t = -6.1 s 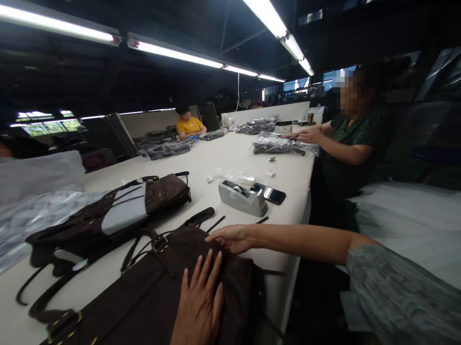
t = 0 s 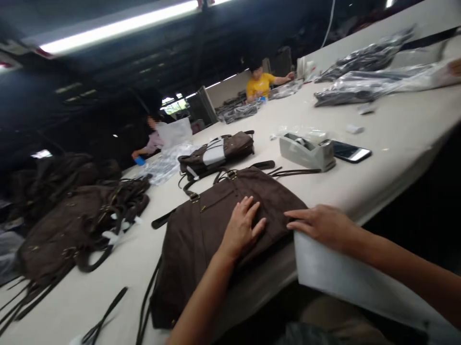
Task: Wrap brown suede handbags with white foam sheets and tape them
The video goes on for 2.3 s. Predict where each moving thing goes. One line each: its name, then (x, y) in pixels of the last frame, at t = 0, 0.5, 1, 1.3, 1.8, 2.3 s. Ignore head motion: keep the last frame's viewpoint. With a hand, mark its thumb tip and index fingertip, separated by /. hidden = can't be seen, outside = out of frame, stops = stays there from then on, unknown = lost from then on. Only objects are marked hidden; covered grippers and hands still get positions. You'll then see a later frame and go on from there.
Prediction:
brown suede handbag: (216, 235) (214, 238) (153, 208) (111, 181) (153, 179) (158, 172)
white foam sheet: (360, 287) (420, 322) (314, 175) (234, 229) (252, 244) (211, 250)
left hand: (259, 221)/(255, 204) (242, 266)/(248, 231) (142, 158)/(138, 144) (54, 119)/(47, 117) (126, 129)/(121, 123) (129, 122)/(125, 125)
right hand: (285, 227)/(280, 217) (335, 244)/(301, 215) unknown

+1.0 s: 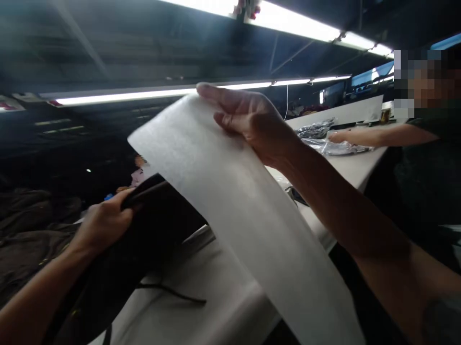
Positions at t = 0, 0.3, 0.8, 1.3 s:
brown suede handbag: (133, 254) (100, 226) (138, 223) (142, 218)
white foam sheet: (256, 220) (213, 272) (230, 290) (187, 306)
left hand: (139, 204)/(138, 191) (82, 176)/(72, 172) (132, 181)/(127, 175) (137, 175)/(130, 176)
right hand: (218, 117)/(196, 92) (224, 240)/(211, 220) (230, 253)/(233, 250) (187, 287)/(191, 281)

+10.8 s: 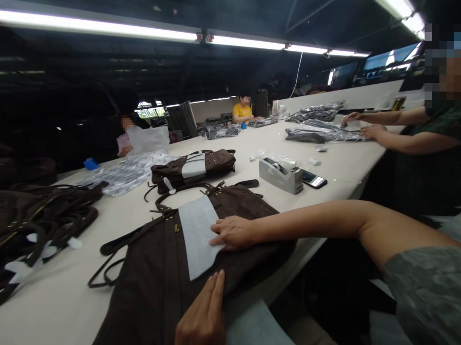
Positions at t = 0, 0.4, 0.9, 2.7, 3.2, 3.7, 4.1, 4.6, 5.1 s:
white foam sheet: (200, 237) (205, 238) (205, 240) (214, 266) (207, 262) (205, 253) (209, 254) stops
left hand: (210, 303)/(224, 275) (220, 287)/(222, 282) unknown
right hand: (222, 251)/(215, 246) (227, 272)/(215, 261) (227, 274)/(218, 267) (220, 277)/(231, 280) (207, 262)/(219, 253) (206, 242)/(227, 246) (211, 247)/(223, 246) (227, 231)/(225, 224) (220, 223)/(225, 225)

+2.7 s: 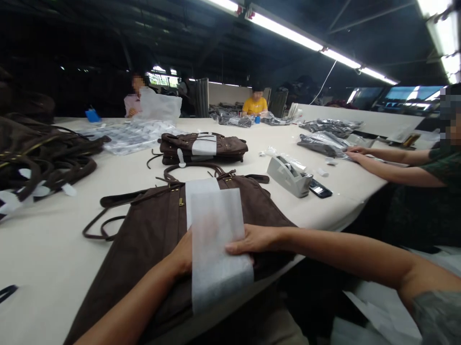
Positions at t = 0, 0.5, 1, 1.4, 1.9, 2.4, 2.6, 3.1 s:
white foam sheet: (216, 244) (209, 239) (207, 230) (210, 233) (214, 234) (213, 233) (213, 230) (215, 234)
left hand: (224, 243)/(223, 231) (204, 224)/(209, 220) unknown
right hand: (227, 255)/(233, 261) (213, 239)/(221, 233) (210, 221)/(228, 229) (214, 226)/(223, 228) (232, 215)/(231, 209) (225, 207)/(229, 210) (228, 219)/(228, 220) (234, 223)/(231, 223)

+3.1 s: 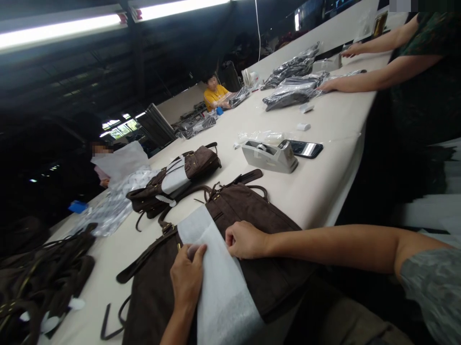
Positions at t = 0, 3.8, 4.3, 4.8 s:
white foam sheet: (220, 273) hidden hidden (215, 252)
piece of clear tape: hidden (281, 147) (288, 142) (282, 162)
right hand: (233, 250)/(230, 252) (285, 152)/(288, 153) (291, 144)/(294, 146) (280, 163)/(283, 169)

